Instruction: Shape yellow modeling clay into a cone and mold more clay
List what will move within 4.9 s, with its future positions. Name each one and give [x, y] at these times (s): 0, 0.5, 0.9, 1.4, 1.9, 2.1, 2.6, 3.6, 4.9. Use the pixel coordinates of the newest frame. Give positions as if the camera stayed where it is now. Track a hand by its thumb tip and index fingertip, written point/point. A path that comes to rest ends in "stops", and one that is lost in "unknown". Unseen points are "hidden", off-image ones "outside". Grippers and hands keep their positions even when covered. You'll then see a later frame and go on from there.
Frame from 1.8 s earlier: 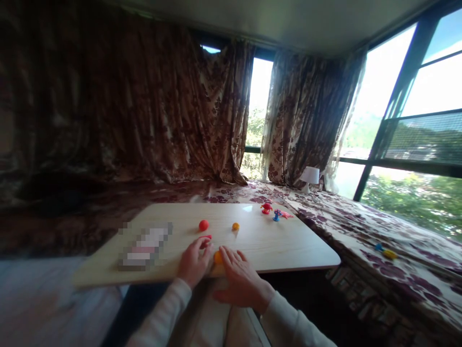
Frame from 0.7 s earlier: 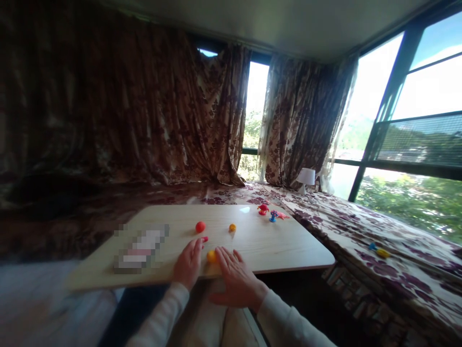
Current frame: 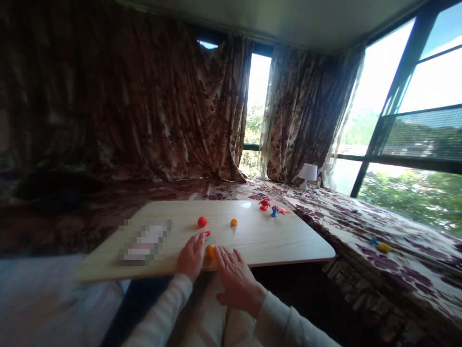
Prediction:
larger piece of yellow modeling clay: [210, 252] [216, 237] [223, 238] [225, 241] stops
left hand: [203, 235]/[208, 233] [216, 240]/[216, 233] [226, 241]/[225, 237] [226, 243]/[228, 238] [225, 246]/[224, 238] [224, 245]/[224, 237] [224, 244]/[223, 237] [223, 243]/[224, 236] [226, 247]/[226, 239]
right hand: [216, 302]/[214, 248] [239, 255]/[228, 236] [226, 236]/[223, 234] [237, 244]/[220, 229] [234, 235]/[227, 229] [236, 234]/[231, 233] [227, 239]/[223, 236] [224, 234]/[222, 234] [224, 231]/[223, 238]

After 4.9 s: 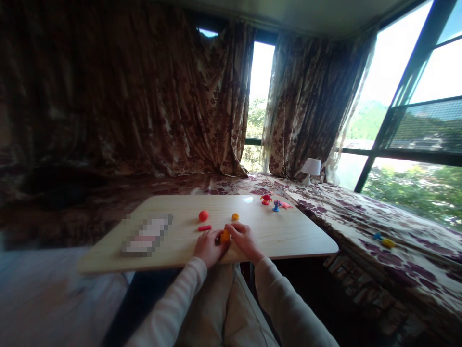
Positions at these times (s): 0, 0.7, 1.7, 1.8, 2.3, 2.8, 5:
right hand: [226, 225]/[224, 232] [225, 226]/[225, 233] [224, 226]/[223, 235] [225, 226]/[223, 236] [224, 228]/[221, 232] [224, 224]/[222, 230] [237, 236]/[219, 226]

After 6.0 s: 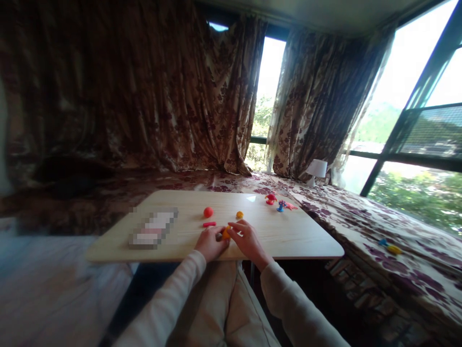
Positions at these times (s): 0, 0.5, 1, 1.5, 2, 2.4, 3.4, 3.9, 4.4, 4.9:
right hand: [228, 229]/[225, 225] [227, 226]/[223, 228] [227, 226]/[224, 228] [227, 225]/[225, 230] [230, 228]/[224, 227] [237, 232]/[231, 232] [227, 235]/[224, 232] [229, 240]/[225, 234] [229, 239]/[225, 236] [228, 233]/[224, 222]

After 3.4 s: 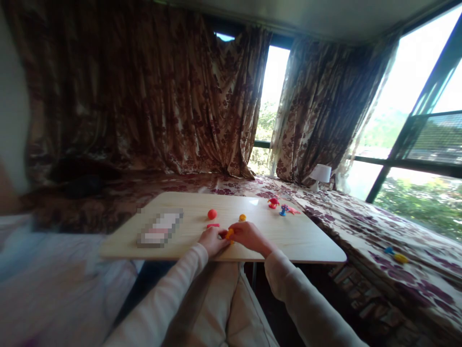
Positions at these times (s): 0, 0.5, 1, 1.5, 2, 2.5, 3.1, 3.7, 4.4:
larger piece of yellow modeling clay: [230, 235] [231, 235] [231, 235] [231, 232] [226, 228] stops
right hand: [230, 237]/[227, 234] [232, 241]/[228, 235] [232, 241]/[228, 238] [231, 235]/[228, 224] [230, 220]/[224, 222] [229, 218]/[224, 233] [230, 218]/[224, 228] [228, 225]/[223, 224] [226, 233]/[221, 225]

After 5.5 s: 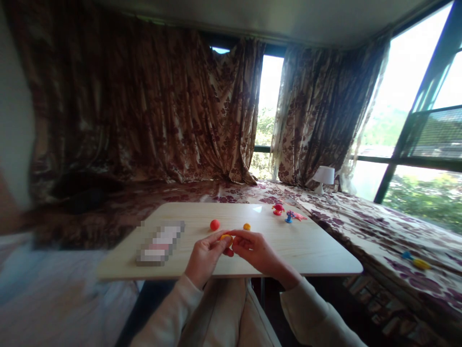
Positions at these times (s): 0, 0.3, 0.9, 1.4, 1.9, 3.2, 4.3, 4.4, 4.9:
larger piece of yellow modeling clay: [228, 240] [229, 241] [229, 245] [231, 245] [230, 241] [229, 245] [235, 248] [235, 248] [234, 252]
left hand: [233, 237]/[233, 233] [230, 235]/[234, 233] [234, 252]/[237, 234] [235, 252]/[239, 237] [234, 248]/[235, 233] [228, 249]/[233, 227] [238, 254]/[236, 227] [239, 253]/[240, 229] [244, 261]/[236, 226]
right hand: [232, 247]/[223, 235] [231, 247]/[224, 235] [232, 242]/[231, 242] [231, 241]/[228, 240] [234, 237]/[228, 236] [228, 239]/[231, 241] [234, 236]/[223, 233] [233, 240]/[223, 236] [231, 242]/[228, 247]

